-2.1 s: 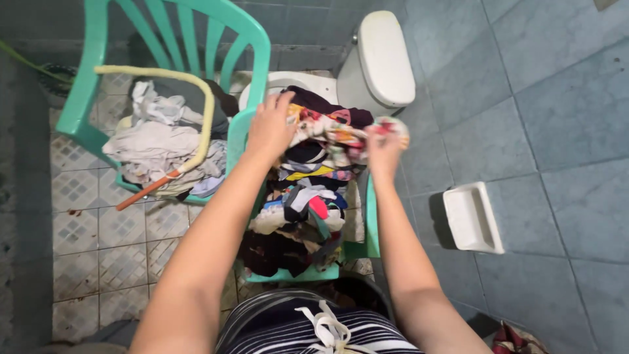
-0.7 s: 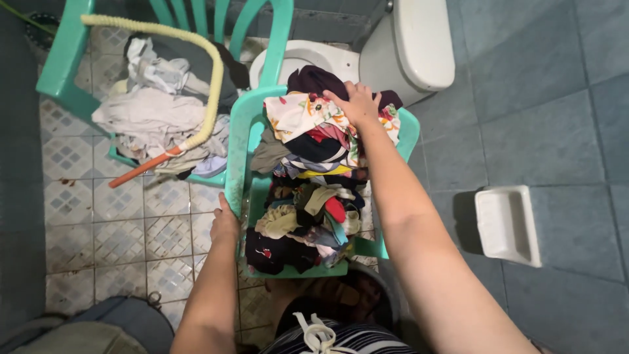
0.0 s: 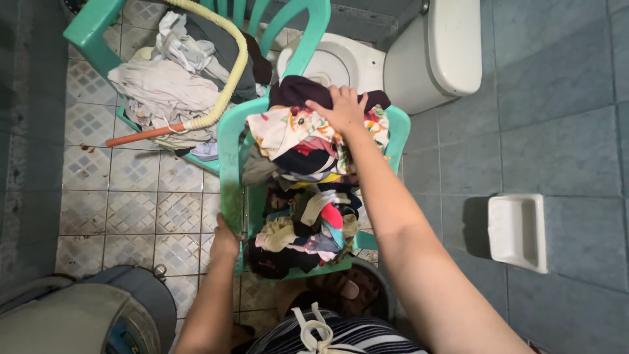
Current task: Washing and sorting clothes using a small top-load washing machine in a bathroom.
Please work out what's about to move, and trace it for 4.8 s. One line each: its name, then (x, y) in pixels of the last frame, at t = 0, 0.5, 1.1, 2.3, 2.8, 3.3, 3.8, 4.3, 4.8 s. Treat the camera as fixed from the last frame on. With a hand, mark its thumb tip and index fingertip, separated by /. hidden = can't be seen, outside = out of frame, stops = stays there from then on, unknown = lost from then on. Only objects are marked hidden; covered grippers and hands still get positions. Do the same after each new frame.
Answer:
white floral garment: (307, 129) (329, 110) stops
green plastic chair: (303, 211) (303, 216) (284, 183) stops
orange garment: hidden hidden outside outside outside outside outside outside (62, 353)
left hand: (240, 237)/(217, 214) (230, 242)/(207, 215) (50, 331)/outside outside outside outside outside outside outside
right hand: (307, 106)/(332, 88) (315, 110)/(334, 91) outside outside outside outside outside outside (127, 314)/(117, 293)

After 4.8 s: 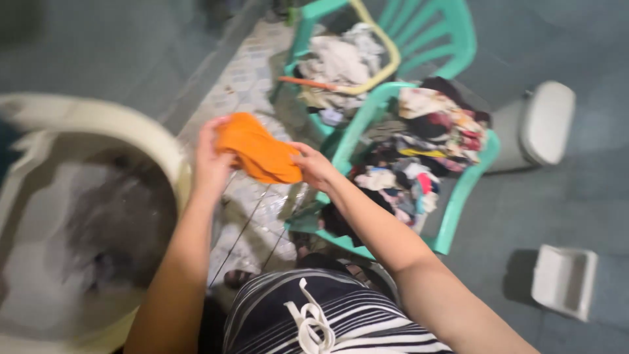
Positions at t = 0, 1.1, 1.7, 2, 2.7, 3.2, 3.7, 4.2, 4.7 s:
orange garment: (258, 150) (455, 136) (442, 117) stops
dark navy garment: hidden hidden hidden hidden (22, 315) (34, 304) (48, 292) (64, 278) (76, 301)
left hand: (231, 150)/(224, 119) (444, 154)/(450, 130) (277, 190)/(268, 178) (132, 270)/(124, 265) (46, 321)/(42, 318) (35, 330)/(19, 337) (83, 317)/(50, 312) (78, 296)/(47, 285) (53, 299)/(61, 286)
right hand: (290, 152)/(283, 143) (460, 165)/(477, 149) (292, 195)/(283, 177) (175, 270)/(162, 256) (116, 297)/(111, 286) (133, 280)/(134, 276) (108, 293)/(125, 274) (94, 236)/(104, 238) (70, 273)/(71, 275)

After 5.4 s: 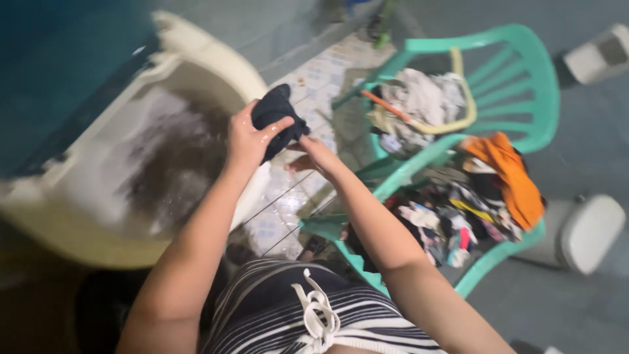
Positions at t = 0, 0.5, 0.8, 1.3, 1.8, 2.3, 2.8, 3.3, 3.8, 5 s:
dark navy garment: (277, 120) (520, 190) (579, 231) (513, 212) (533, 206) stops
left hand: (291, 124)/(276, 110) (541, 201)/(560, 182) (588, 222)/(596, 200) (514, 226)/(522, 212) (446, 187)/(443, 176) (233, 204)/(230, 197) (148, 225)/(146, 218) (124, 210)/(121, 203) (134, 211)/(115, 192) (155, 208)/(135, 197)
right hand: (303, 132)/(289, 141) (505, 215)/(513, 199) (611, 257)/(620, 250) (527, 238)/(554, 217) (468, 200)/(473, 178) (278, 232)/(269, 217) (212, 238)/(209, 225) (193, 154)/(198, 151) (187, 218)/(186, 210) (189, 156)/(186, 171)

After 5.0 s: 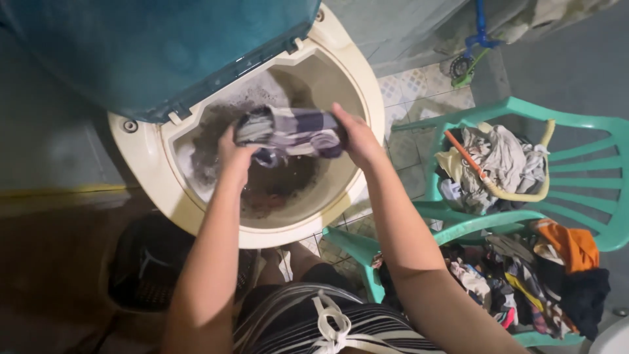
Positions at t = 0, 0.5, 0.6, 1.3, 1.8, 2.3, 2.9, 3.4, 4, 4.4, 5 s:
purple and white striped garment: (291, 133) (258, 156) (252, 161) (373, 205) (541, 349) (476, 336) (481, 325) stops
left hand: (266, 144)/(251, 126) (244, 166)/(256, 148) (229, 150)/(242, 144) (406, 205)/(392, 188) outside/(581, 346) outside/(492, 329) (449, 290)/(446, 276) (243, 200)/(243, 192) (212, 172)/(209, 166) (206, 183)/(190, 165) (204, 182)/(185, 156)
right hand: (333, 110)/(315, 123) (289, 144)/(275, 141) (270, 156)/(267, 151) (422, 234)/(416, 213) outside outside (482, 326)/(490, 307) (309, 265)/(310, 244) (258, 191)/(261, 188) (247, 186)/(252, 181) (256, 167)/(262, 165)

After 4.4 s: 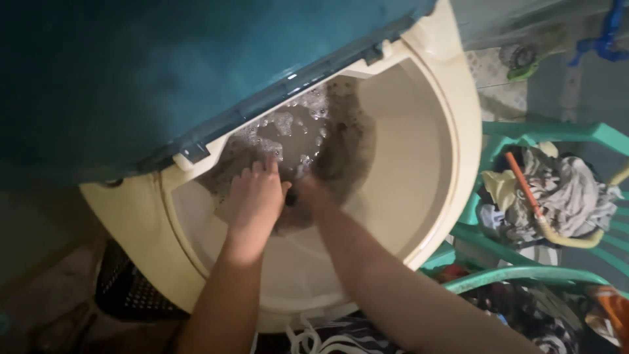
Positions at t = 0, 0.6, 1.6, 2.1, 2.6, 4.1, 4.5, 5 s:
black garment with white trim: hidden (307, 150) (324, 192) (290, 196) (375, 228) outside stops
left hand: (286, 188)/(269, 162) (282, 186)/(263, 150) (332, 238)/(331, 200) (291, 181)/(300, 179) (414, 256)/(402, 240) (479, 327)/(478, 315) (332, 263)/(334, 257) (262, 214)/(260, 206)
right hand: (297, 174)/(301, 168) (309, 154)/(314, 151) (364, 181)/(337, 183) (307, 239)/(312, 226) (422, 277)/(411, 269) outside/(526, 353) (399, 334)/(405, 303) (303, 200)/(312, 186)

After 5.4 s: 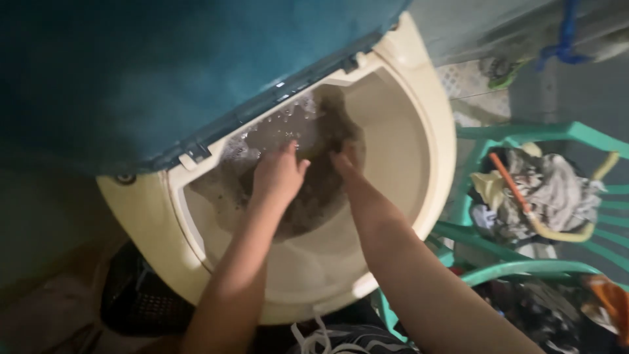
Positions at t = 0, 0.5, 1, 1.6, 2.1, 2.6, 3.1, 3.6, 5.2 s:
red patterned garment: hidden hidden (309, 153) (356, 188) (328, 246) (445, 300) outside outside outside
left hand: (308, 159)/(297, 141) (320, 169)/(303, 143) (312, 170)/(295, 138) (314, 168)/(312, 150) (290, 188)/(307, 182) (387, 225)/(396, 220) outside outside (257, 184)/(252, 173)
right hand: (329, 153)/(344, 139) (299, 175)/(296, 164) (306, 157)/(308, 150) (392, 161)/(371, 165) (342, 192)/(338, 197) (440, 264)/(429, 262) outside outside (301, 181)/(306, 177)

